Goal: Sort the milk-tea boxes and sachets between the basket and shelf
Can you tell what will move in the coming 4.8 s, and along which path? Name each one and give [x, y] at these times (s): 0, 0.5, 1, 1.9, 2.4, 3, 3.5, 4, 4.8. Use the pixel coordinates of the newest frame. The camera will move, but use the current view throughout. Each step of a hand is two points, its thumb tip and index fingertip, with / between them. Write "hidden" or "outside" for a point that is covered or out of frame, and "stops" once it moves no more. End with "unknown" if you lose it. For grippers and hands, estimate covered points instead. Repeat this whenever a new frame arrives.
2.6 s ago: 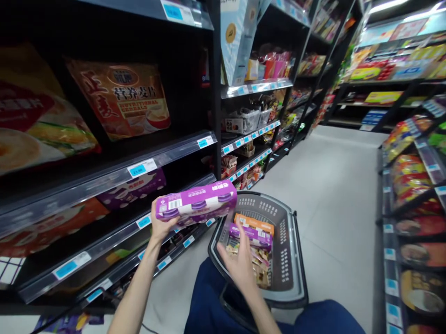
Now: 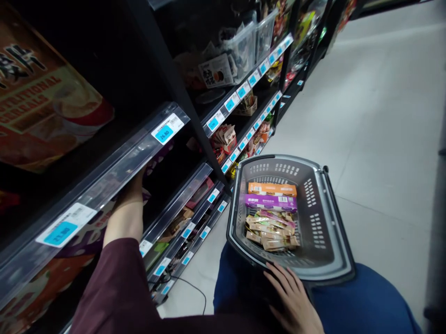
purple milk-tea box: [270, 201] [270, 201] [270, 201] hidden hidden [280, 205] [279, 228] [289, 233] [267, 218]
right hand: [278, 299]/[263, 272] [280, 298]/[262, 268] [273, 292]/[263, 267] [272, 317]/[261, 304] unknown

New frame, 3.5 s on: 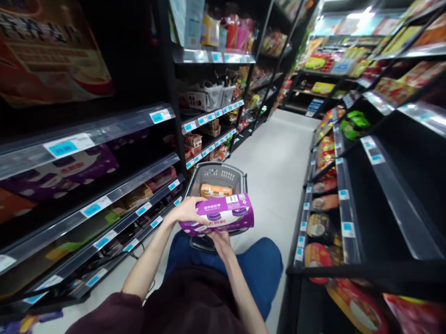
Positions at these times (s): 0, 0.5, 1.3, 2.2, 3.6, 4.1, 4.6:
purple milk-tea box: [217, 213] [224, 218] [211, 209] [214, 213] [215, 214] [211, 218] [217, 226]
left hand: [209, 224]/[210, 204] [199, 219]/[199, 197] [194, 207]/[193, 202] [192, 207]/[193, 205] [196, 217]/[192, 206] [199, 229]/[202, 214] [212, 247]/[223, 241]
right hand: [211, 232]/[214, 217] [217, 227]/[217, 224] [231, 211]/[233, 209] [232, 214]/[235, 212] [232, 215]/[235, 214] [232, 214]/[222, 213] [225, 233]/[225, 230]

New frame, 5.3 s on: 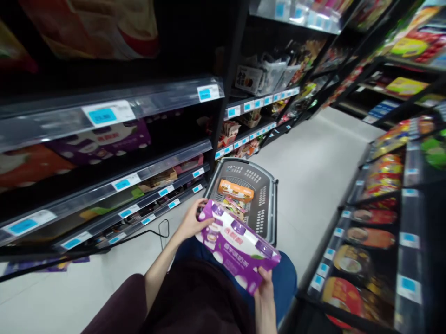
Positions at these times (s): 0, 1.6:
left hand: [212, 220]/[207, 200] [212, 231]/[208, 216]
right hand: [257, 264]/[260, 248] [263, 247]/[250, 242]

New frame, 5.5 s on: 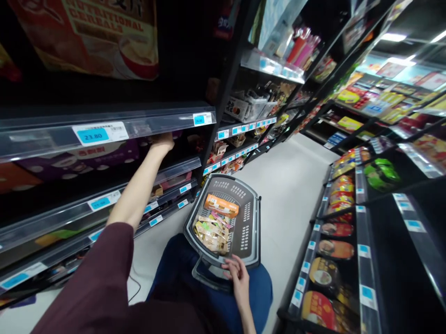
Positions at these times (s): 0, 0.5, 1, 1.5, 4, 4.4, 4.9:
orange milk-tea box: [222, 206] [222, 206] [222, 206] [222, 206] [238, 217] [225, 239] [230, 236]
left hand: [177, 141]/[175, 132] [212, 235]/[215, 230] [207, 245]/[210, 237] [219, 227]/[222, 221] [221, 213]/[226, 199] [209, 225]/[211, 200] [211, 233]/[208, 215]
right hand: [232, 263]/[232, 257] [215, 268]/[217, 257] [215, 260]/[213, 260] [212, 262]/[210, 262] unknown

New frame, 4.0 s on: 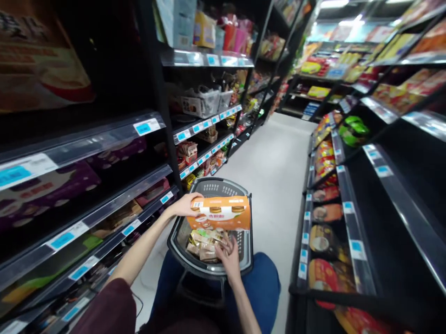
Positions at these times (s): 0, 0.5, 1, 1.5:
orange milk-tea box: [220, 212] [210, 239] [215, 234] [214, 232]
left hand: [200, 214]/[204, 198] [188, 230]/[188, 205] [193, 237]/[190, 219] [194, 239]/[190, 220]

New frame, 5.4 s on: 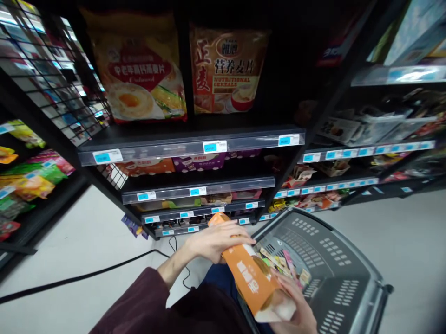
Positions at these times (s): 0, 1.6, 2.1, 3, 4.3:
orange milk-tea box: [247, 269] hidden [141, 170] [150, 170] [150, 170]
bunch of milk-tea sachets: [282, 265] [282, 265] [282, 265] [282, 265] [265, 287]
right hand: [265, 302]/[284, 287] [266, 294]/[265, 288] [265, 302]/[275, 289] [266, 301]/[267, 284] [257, 301]/[260, 297]

